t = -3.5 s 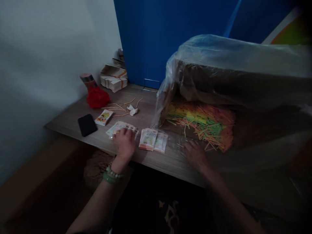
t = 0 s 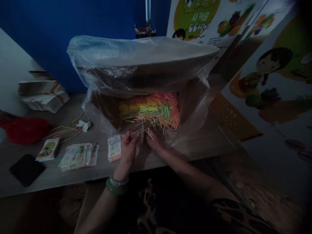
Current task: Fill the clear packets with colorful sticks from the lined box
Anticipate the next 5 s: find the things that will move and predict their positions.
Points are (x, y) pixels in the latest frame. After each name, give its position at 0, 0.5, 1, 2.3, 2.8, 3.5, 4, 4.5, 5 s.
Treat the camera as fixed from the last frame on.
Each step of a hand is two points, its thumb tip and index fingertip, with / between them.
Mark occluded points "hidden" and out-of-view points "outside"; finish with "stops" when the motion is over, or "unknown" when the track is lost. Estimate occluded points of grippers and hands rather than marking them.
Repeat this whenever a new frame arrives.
clear printed packet: (138, 136) (138, 139) (138, 141) (135, 146) (136, 147) (136, 151) (133, 153) (130, 153) (136, 153)
bunch of colorful sticks: (150, 135) (149, 139) (146, 131) (149, 135) (147, 133) (136, 132) (134, 140) (133, 140) hidden
left hand: (140, 135)/(138, 134) (150, 146)/(153, 147) (139, 140)/(138, 141) (139, 141)/(136, 147) (136, 145)/(134, 150) (139, 144)/(135, 149) (137, 145)/(137, 145) (135, 145)/(137, 143) (131, 139)/(135, 141)
right hand: (144, 135)/(141, 134) (142, 138)/(140, 139) (145, 130)/(144, 130) (147, 134)/(147, 137) (144, 128)/(146, 132) (136, 124)/(136, 127) (133, 133)/(136, 137) (133, 133)/(133, 137) (133, 139)/(130, 139)

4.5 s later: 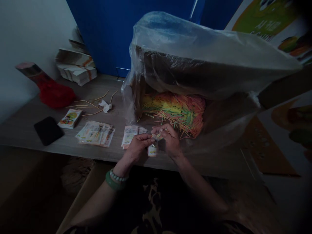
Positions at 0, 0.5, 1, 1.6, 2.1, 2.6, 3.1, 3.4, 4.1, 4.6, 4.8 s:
clear printed packet: (153, 148) (156, 149) (154, 140) (152, 139) (106, 133) (109, 137) stops
clear printed packet: hidden hidden hidden hidden hidden (136, 135) (148, 134) (138, 135) (137, 142) (147, 143) (152, 140)
bunch of colorful sticks: hidden hidden hidden hidden hidden hidden hidden hidden (162, 113) (176, 121) (163, 127)
left hand: (157, 141)/(157, 139) (153, 134)/(155, 137) (160, 146)/(160, 149) (152, 138)/(155, 135) (114, 130)/(116, 134) (107, 130)/(105, 125) (137, 137)/(136, 137) (142, 131)/(141, 130) (141, 139)/(138, 140) (151, 142)/(149, 141) unknown
right hand: (160, 129)/(157, 132) (153, 134)/(149, 133) (157, 133)/(153, 134) (156, 140)/(158, 143) (138, 137)/(138, 137) (140, 134)/(139, 133) (153, 131)/(152, 134) (149, 125)/(147, 130) (162, 111)/(162, 108) (172, 115)/(171, 119) (161, 132)/(159, 130)

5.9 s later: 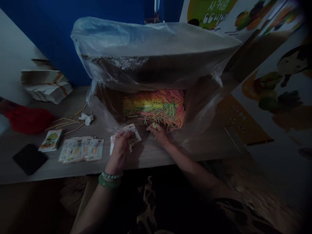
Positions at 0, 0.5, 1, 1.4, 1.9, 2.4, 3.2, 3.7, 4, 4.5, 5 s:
clear printed packet: (132, 135) (136, 143) (137, 145) (135, 144) (134, 141) (134, 142) (136, 132) (118, 141) (97, 154) (62, 156) (59, 154)
bunch of colorful sticks: (154, 126) (156, 125) (152, 128) (151, 130) (152, 129) (143, 132) hidden hidden hidden hidden hidden
left hand: (135, 132)/(132, 130) (144, 139)/(143, 138) (143, 141)/(142, 140) (141, 139)/(140, 141) (140, 141)/(133, 148) (144, 140)/(141, 145) (141, 123)/(144, 123) (129, 130)/(135, 128) (116, 143)/(118, 146) (85, 144)/(85, 142) (122, 144)/(118, 139)
right hand: (151, 127)/(149, 129) (150, 125)/(150, 126) (149, 129)/(148, 128) (147, 131)/(146, 131) (148, 122)/(148, 123) (136, 129)/(136, 131) (143, 119)/(137, 119) (138, 129)/(143, 132) (125, 144)/(129, 146) (122, 145)/(125, 138) (127, 140)/(131, 140)

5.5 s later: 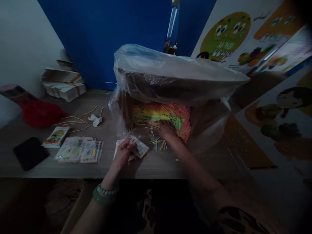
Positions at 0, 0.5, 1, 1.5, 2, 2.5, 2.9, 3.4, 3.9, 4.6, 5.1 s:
clear printed packet: (139, 148) (149, 182) hidden hidden hidden hidden hidden (151, 158) (155, 147) hidden hidden
bunch of colorful sticks: hidden hidden hidden hidden hidden hidden hidden (164, 129) (155, 132) (158, 135) (153, 143)
left hand: (138, 144)/(136, 144) (153, 180)/(153, 175) (156, 170)/(161, 167) (160, 155)/(160, 155) (159, 159)/(161, 160) (158, 160)/(162, 162) (161, 163)/(163, 162) (153, 159)/(153, 161) (158, 147)/(158, 148) (150, 148)/(155, 148) (154, 145)/(156, 147)
right hand: (160, 128)/(158, 124) (159, 127)/(158, 126) (162, 143)/(157, 141) (172, 142)/(164, 135) (161, 139)/(152, 133) (158, 142)/(155, 143) (160, 136)/(157, 137) (164, 125)/(164, 124) (153, 138)/(150, 134) (155, 130)/(154, 132) (149, 141)/(147, 142)

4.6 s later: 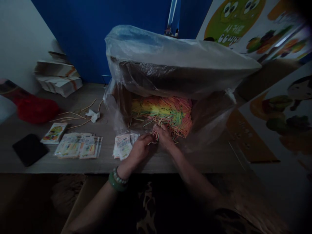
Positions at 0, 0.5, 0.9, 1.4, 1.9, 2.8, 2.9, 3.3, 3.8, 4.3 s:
clear printed packet: hidden hidden hidden (144, 142) (145, 147) (145, 151) (145, 151) (144, 151) (148, 141) (141, 139)
bunch of colorful sticks: (157, 130) (152, 138) (153, 132) (158, 133) (155, 133) (151, 133) (151, 134) (147, 137) hidden hidden
left hand: (149, 143)/(154, 143) (153, 141)/(155, 142) (146, 143)/(149, 144) (146, 140)/(145, 137) (148, 145)/(149, 143) (150, 146)/(142, 150) (150, 147)/(142, 151) (150, 145)/(141, 150) (149, 132)/(152, 133) (142, 137)/(145, 136)
right hand: (154, 125)/(153, 127) (148, 137)/(146, 137) (151, 133)/(151, 128) (153, 135)/(153, 129) (153, 134)/(152, 133) (150, 125)/(151, 128) (151, 125)/(152, 129) (146, 129)/(148, 131) (148, 129)/(145, 125) (146, 139)/(147, 142)

